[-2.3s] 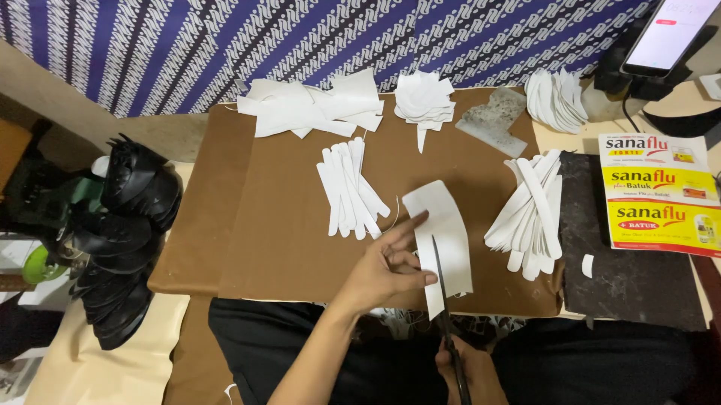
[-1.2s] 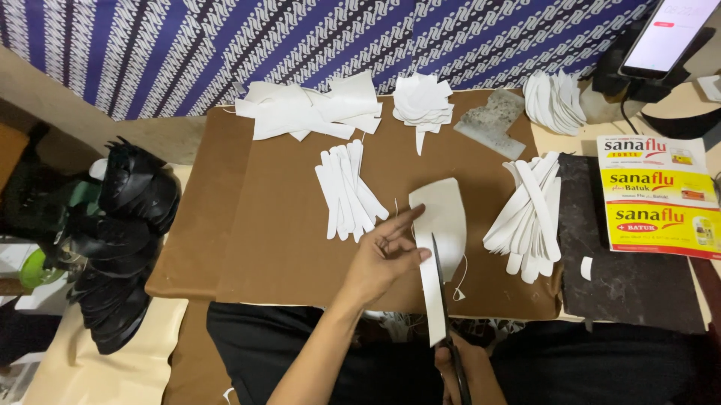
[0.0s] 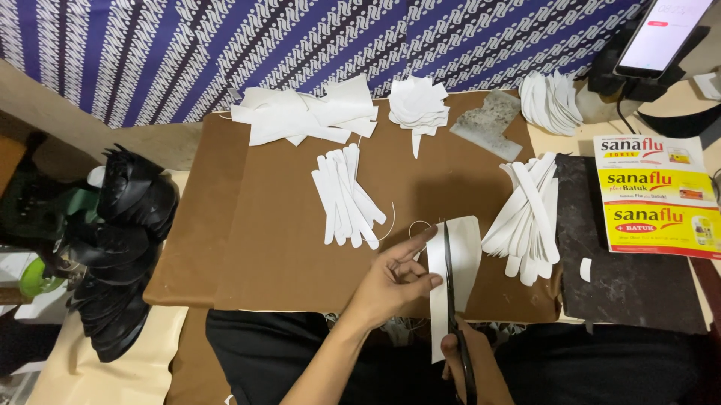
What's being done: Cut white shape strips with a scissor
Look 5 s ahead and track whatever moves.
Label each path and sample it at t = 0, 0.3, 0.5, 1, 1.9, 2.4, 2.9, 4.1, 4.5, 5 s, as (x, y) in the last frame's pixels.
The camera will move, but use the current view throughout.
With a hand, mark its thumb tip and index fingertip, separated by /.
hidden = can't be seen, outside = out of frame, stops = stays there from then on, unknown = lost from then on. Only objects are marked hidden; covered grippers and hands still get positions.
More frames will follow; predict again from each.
narrow white strip: (437, 290) (439, 294) (437, 295) (433, 272) (423, 249) (428, 237) (420, 215) (427, 229) (430, 219) (434, 231)
white sheet piece: (464, 254) (464, 239) (464, 243) (476, 258) (438, 273) stops
left hand: (440, 281)/(436, 229) (438, 271)/(424, 216) (439, 244)/(426, 259) (442, 254)/(431, 264) (431, 249)/(428, 255) (423, 219)/(418, 202) (439, 239)/(435, 230) (433, 248)/(431, 221) (441, 260)/(439, 214) (443, 260)/(441, 215)
right hand: (449, 334)/(436, 314) (448, 331)/(434, 320) (444, 339)/(434, 322) (451, 319)/(436, 333) (456, 344)/(446, 348) (469, 332)/(443, 363) (439, 333)/(433, 348) (438, 329)/(439, 347) (450, 347)/(435, 346) (443, 330)/(441, 348)

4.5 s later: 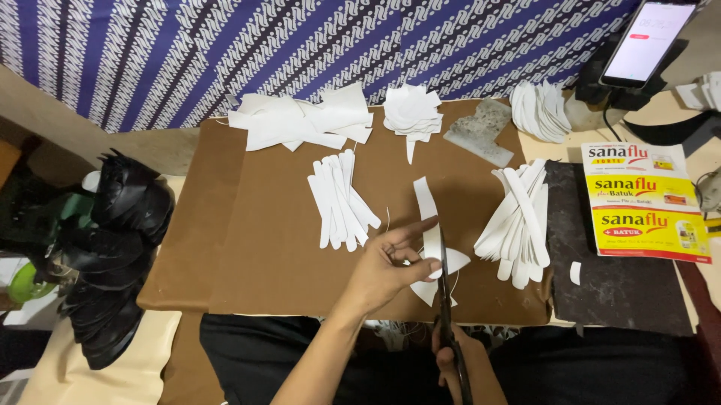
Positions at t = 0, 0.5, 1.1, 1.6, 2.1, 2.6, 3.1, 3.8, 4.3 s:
black scissors: (446, 313) (449, 314) (450, 314) (449, 316) (451, 325) (450, 333) (455, 329) (461, 324) (454, 313)
narrow white strip: (429, 225) (433, 236) (438, 240) (435, 238) (439, 251) (438, 253) (445, 277) (453, 291) (442, 275)
left hand: (440, 265)/(438, 220) (442, 265)/(439, 221) (445, 265)/(441, 215) (444, 268)/(439, 208) (444, 266)/(442, 215) (439, 257)/(435, 203) (448, 275)/(449, 239) (457, 291)/(434, 300) (450, 238)/(437, 251)
right hand: (449, 353)/(434, 352) (442, 336)/(440, 355) (431, 327)/(440, 343) (436, 337)/(443, 354) (447, 352)/(437, 349) (441, 347)/(440, 357) (445, 342)/(436, 314) (450, 343)/(447, 304) (447, 348)/(438, 339)

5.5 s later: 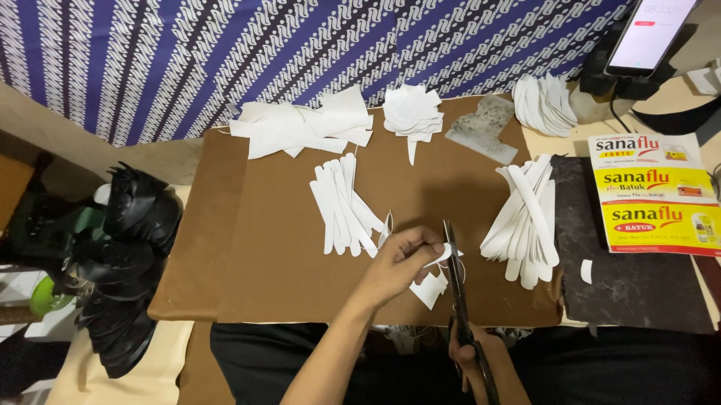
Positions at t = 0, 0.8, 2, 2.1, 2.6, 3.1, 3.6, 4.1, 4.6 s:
black scissors: (462, 313) (462, 313) (503, 316) (509, 316) (528, 253) (503, 304) (457, 315) (479, 316) (502, 300)
narrow white strip: (439, 254) (439, 267) (372, 213) (372, 213) hidden hidden hidden hidden hidden
white sheet piece: (428, 288) (428, 288) (431, 277) (445, 264) (430, 237) (426, 240) (425, 240) (420, 241) (404, 261)
left hand: (442, 247)/(441, 257) (442, 266)/(437, 270) (421, 257)/(428, 256) (434, 242)/(435, 255) (401, 203)/(401, 207) (429, 254)/(425, 234) (434, 254)/(430, 232) (412, 271)/(435, 232) (409, 269)/(413, 262)
right hand: (468, 349)/(455, 358) (488, 355)/(458, 358) (488, 338)/(491, 344) (492, 332)/(496, 331) (456, 283)/(494, 288) (473, 321)/(470, 328) (455, 361)/(442, 346) (475, 347)/(471, 355) (481, 320)/(476, 319)

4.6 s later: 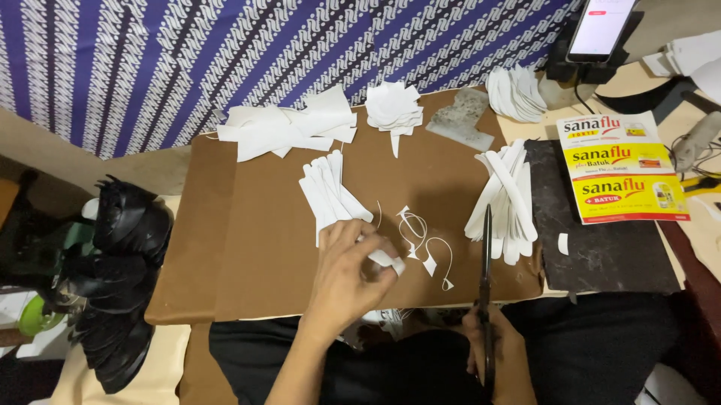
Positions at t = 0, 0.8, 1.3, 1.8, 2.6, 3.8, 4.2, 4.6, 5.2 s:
black scissors: (484, 292) (495, 251) (438, 313) (434, 310) (436, 310) (435, 309) (436, 308) (439, 312) (441, 313)
white sheet piece: (385, 260) (437, 275) (400, 213) (414, 236) (418, 238) (413, 241) (414, 243) stops
left hand: (390, 268)/(394, 260) (431, 301)/(436, 266) (400, 249)/(395, 214) (413, 264)/(407, 232) (416, 265)/(412, 232) (414, 271)/(408, 223) stops
right hand: (465, 313)/(462, 312) (444, 276)/(454, 273) (434, 355)/(422, 342) (431, 343)/(420, 338) (434, 346)/(435, 359) (436, 353)/(435, 360) (434, 350)/(438, 365) (427, 335)/(426, 345) (435, 347)/(438, 357)

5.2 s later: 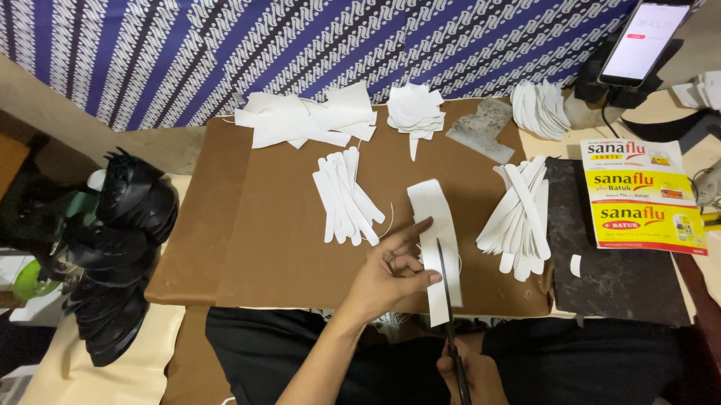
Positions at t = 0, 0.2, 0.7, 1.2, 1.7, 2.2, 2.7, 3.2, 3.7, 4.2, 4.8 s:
white sheet piece: (436, 250) (432, 247) (435, 258) (435, 270) (434, 272) (439, 289) (437, 292) (442, 297) (445, 284) (433, 277) (423, 267)
left hand: (440, 278)/(432, 224) (431, 259)/(427, 217) (432, 261)/(428, 220) (435, 270)/(431, 229) (435, 273)/(428, 225) (441, 283)/(437, 235) (437, 281)/(427, 224) (446, 299)/(439, 238) (449, 275)/(429, 289) (438, 261)/(439, 270) (433, 269)/(428, 277)
right hand: (440, 352)/(442, 363) (433, 354)/(446, 371) (441, 356)/(435, 364) (428, 357)/(430, 331) (431, 350)/(436, 368) (451, 365)/(427, 328) (435, 348)/(429, 344) (451, 354)/(432, 345) (456, 345)/(434, 346) (465, 364)/(441, 359) (444, 342)/(445, 368)

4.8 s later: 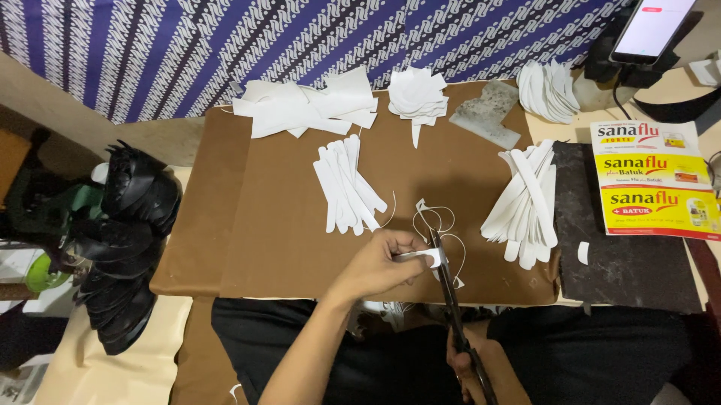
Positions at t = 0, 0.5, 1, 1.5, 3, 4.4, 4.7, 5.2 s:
white sheet piece: (424, 258) (422, 243) (409, 221) (428, 245) (428, 241) (427, 234) (429, 231) (434, 228)
left hand: (434, 259)/(429, 268) (412, 207)/(410, 198) (436, 242)/(429, 232) (440, 257)/(431, 242) (435, 261)/(430, 227) (435, 262)/(432, 219) (435, 257)/(427, 203) (438, 256)/(436, 211)
right hand: (446, 332)/(448, 358) (480, 340)/(452, 371) (447, 342)/(429, 350) (460, 357)/(430, 329) (456, 359)/(447, 366) (443, 340)/(445, 360) (446, 342)/(451, 358) (449, 326)/(443, 342)

